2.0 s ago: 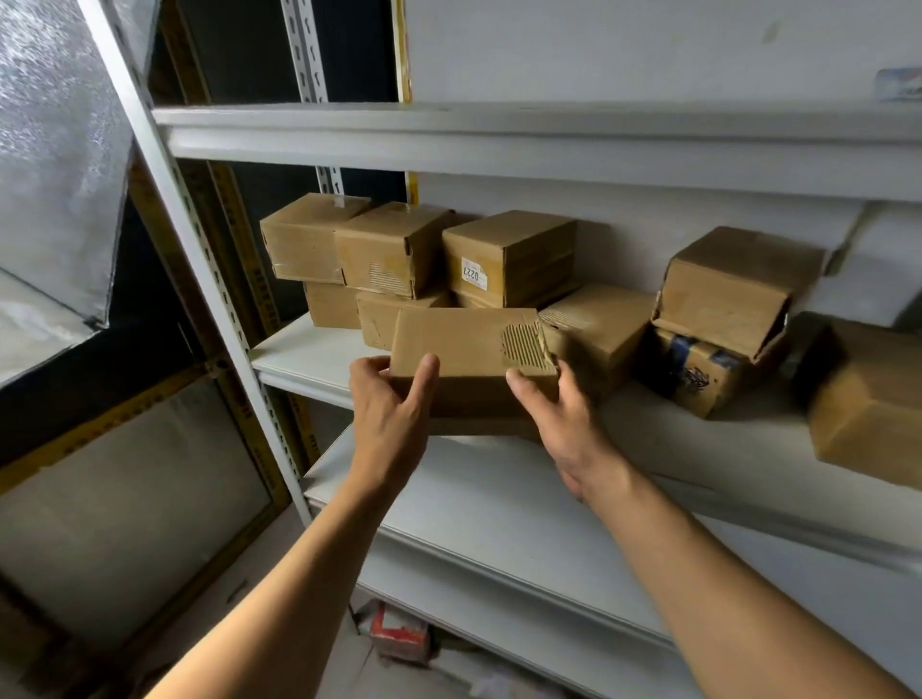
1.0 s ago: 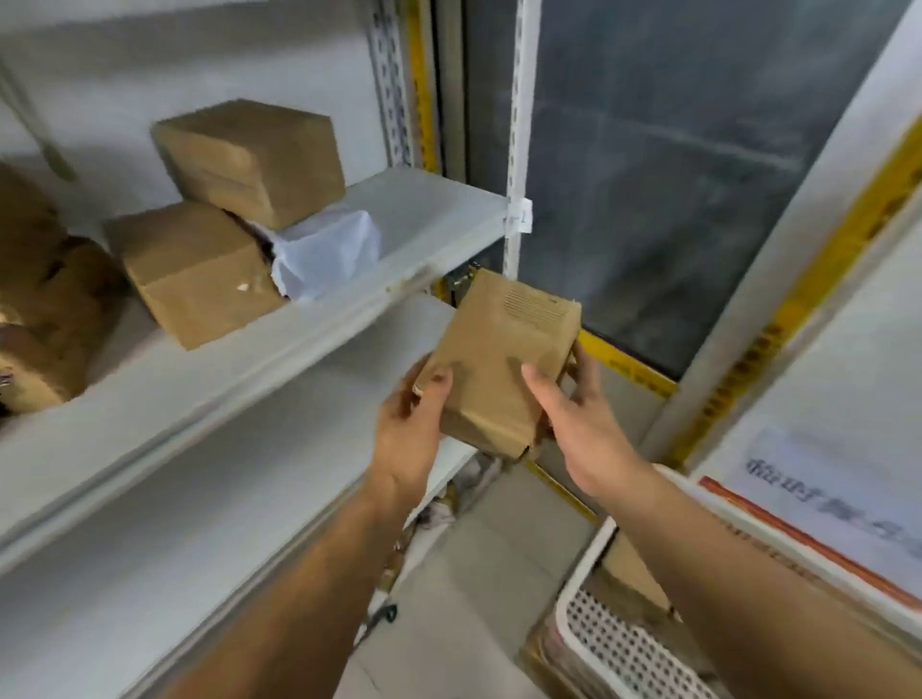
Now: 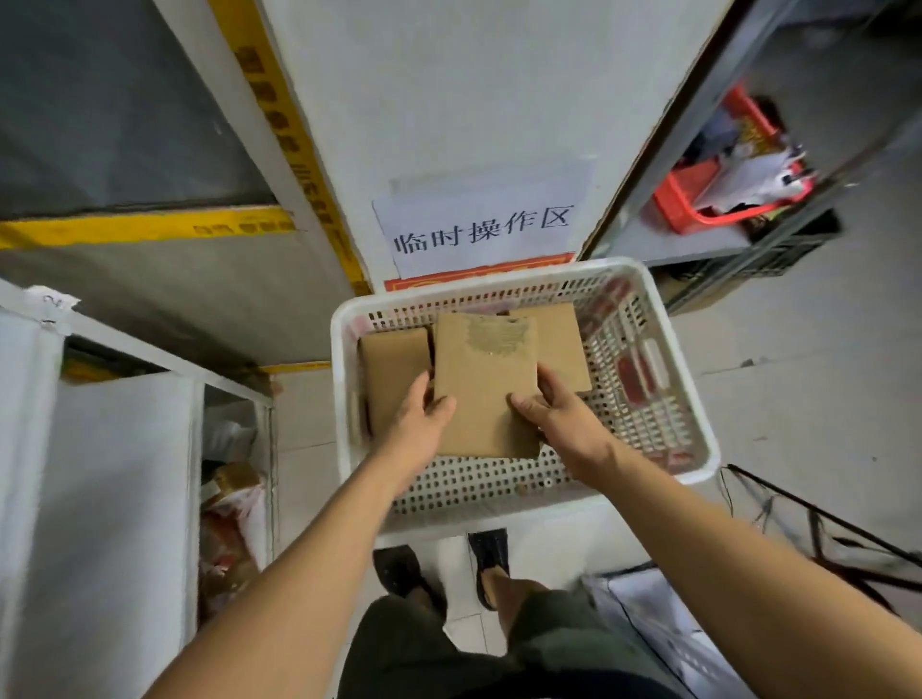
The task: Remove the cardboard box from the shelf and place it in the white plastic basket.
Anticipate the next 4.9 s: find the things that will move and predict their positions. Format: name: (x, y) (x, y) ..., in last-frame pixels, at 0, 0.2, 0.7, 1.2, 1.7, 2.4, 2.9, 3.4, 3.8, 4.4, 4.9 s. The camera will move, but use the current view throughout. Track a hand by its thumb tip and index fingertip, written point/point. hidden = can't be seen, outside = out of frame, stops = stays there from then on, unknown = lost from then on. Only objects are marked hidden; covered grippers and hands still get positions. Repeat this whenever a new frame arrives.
brown cardboard box with torn patch: (486, 383) (532, 368) (433, 365) (406, 367) (397, 379) stops
brown cardboard box with loose flap: hidden hidden hidden hidden hidden hidden hidden hidden hidden (256, 370) (488, 342)
left hand: (454, 391)/(430, 366) (506, 367)/(479, 347) (397, 367)/(380, 351) (362, 370)/(344, 352) (292, 389)/(289, 374) unknown
right hand: (507, 395)/(519, 364) (554, 365)/(567, 339) (452, 356)/(458, 332) (417, 362)/(428, 341) (350, 379)/(345, 356) unknown

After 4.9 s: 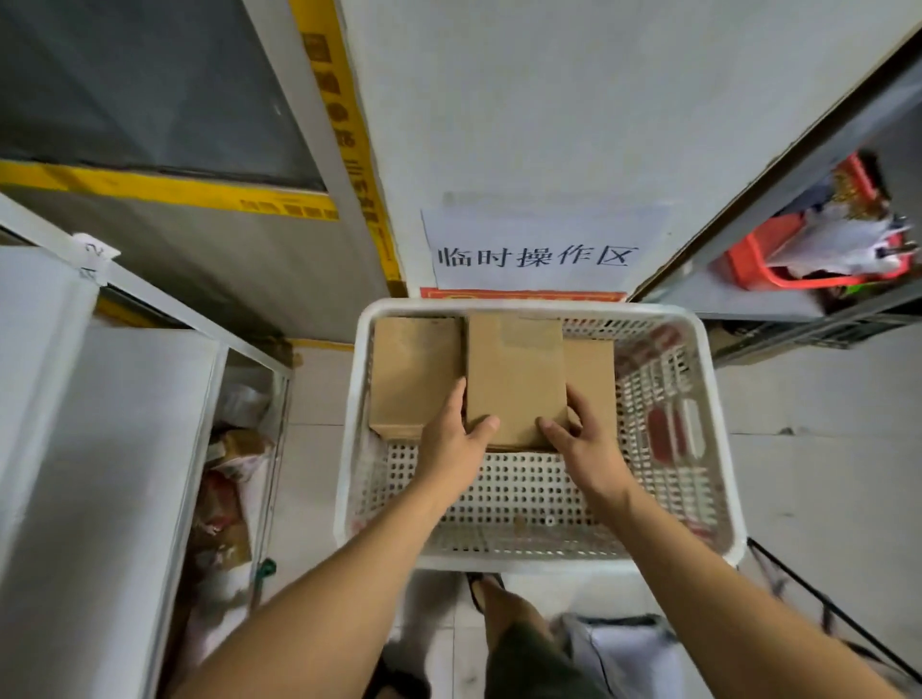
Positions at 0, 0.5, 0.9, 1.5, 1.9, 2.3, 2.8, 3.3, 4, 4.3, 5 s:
brown cardboard box with loose flap: (516, 378) (502, 369) stops
brown cardboard box with scuffed edge: hidden hidden hidden hidden hidden hidden hidden hidden hidden outside (534, 369)
left hand: (493, 413)/(458, 374) (483, 404)/(461, 373) (443, 391)/(427, 370) outside unknown
right hand: (540, 420)/(558, 383) (523, 403)/(541, 372) (501, 389)/(514, 347) outside unknown

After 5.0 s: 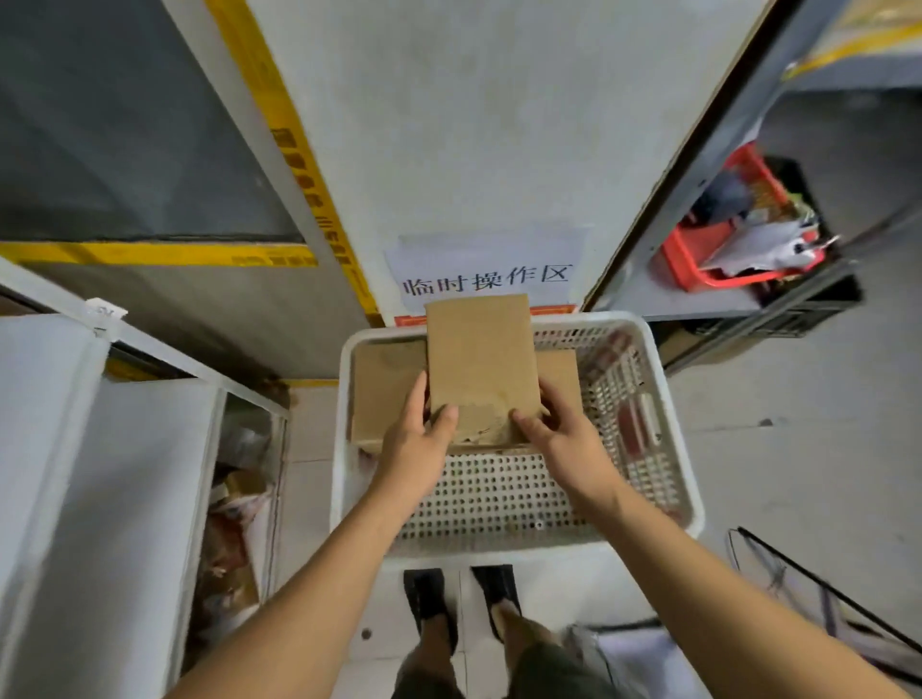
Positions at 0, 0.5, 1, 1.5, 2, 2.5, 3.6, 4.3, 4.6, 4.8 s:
brown cardboard box with scuffed edge: (483, 370) (561, 371) stops
plain brown cardboard box: outside outside outside outside outside outside hidden (86, 433) (372, 383) (396, 377)
left hand: (453, 401)/(424, 365) (544, 391)/(520, 363) (530, 393)/(513, 369) (352, 412)/(333, 396) outside unknown
right hand: (515, 413)/(526, 376) (592, 395)/(598, 372) (579, 397)/(593, 373) (427, 390)/(419, 363) outside unknown

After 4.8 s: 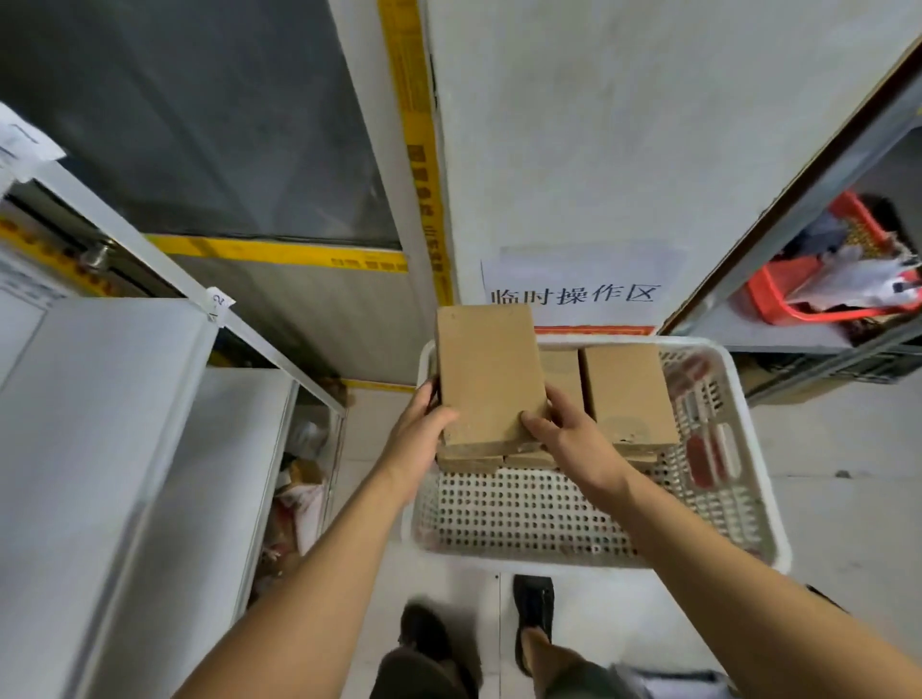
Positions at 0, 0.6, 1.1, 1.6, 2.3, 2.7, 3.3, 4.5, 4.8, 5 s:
plain brown cardboard box: (491, 378) (471, 379) (464, 381) stops
taped brown cardboard box: outside outside outside outside outside outside outside (579, 370) (564, 368) (554, 372)
left hand: (460, 410)/(458, 378) (438, 383)/(434, 375) (384, 387)/(372, 371) outside unknown
right hand: (527, 415)/(526, 386) (489, 413)/(496, 394) (443, 379)/(451, 343) outside outside outside outside (607, 417)/(616, 377) (583, 404)/(597, 370) (568, 412)/(585, 379)

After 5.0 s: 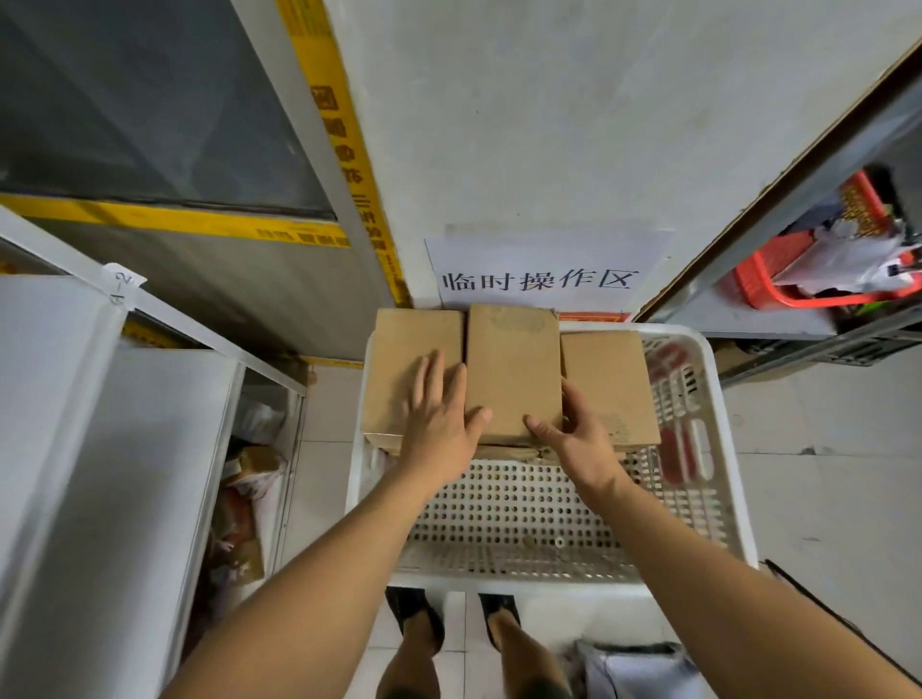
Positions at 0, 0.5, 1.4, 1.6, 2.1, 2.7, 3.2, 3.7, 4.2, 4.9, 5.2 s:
pale gray plastic-wrapped parcel: hidden hidden hidden hidden hidden outside (339, 358) (654, 419) (627, 384) (594, 403) (594, 403)
left hand: (486, 404)/(458, 364) (442, 390)/(425, 360) unknown
right hand: (525, 422)/(547, 380) (502, 399)/(507, 351) outside unknown

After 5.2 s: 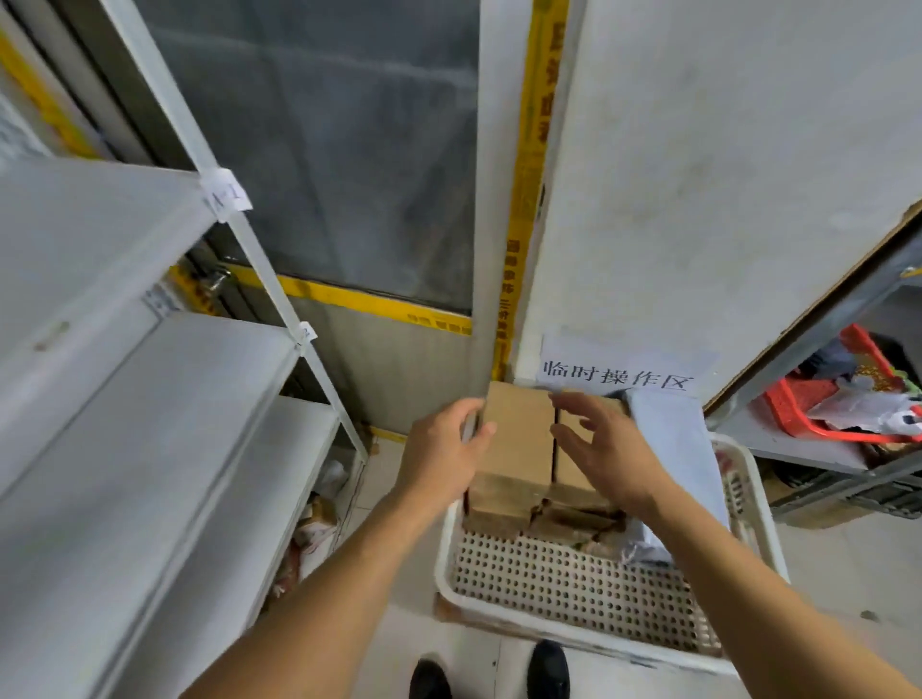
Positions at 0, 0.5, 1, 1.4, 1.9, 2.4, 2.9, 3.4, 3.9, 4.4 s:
blue checkered cardboard box: outside outside outside outside outside (146, 312) (500, 371) (524, 396) stops
left hand: (491, 421)/(482, 402) (80, 401)/(49, 375) outside unknown
right hand: (554, 426)/(550, 399) (174, 374)/(154, 334) outside outside outside (189, 341)/(187, 297) (526, 405)/(524, 376) (543, 441)/(544, 416) (513, 390)/(525, 364) (257, 419)/(240, 386)

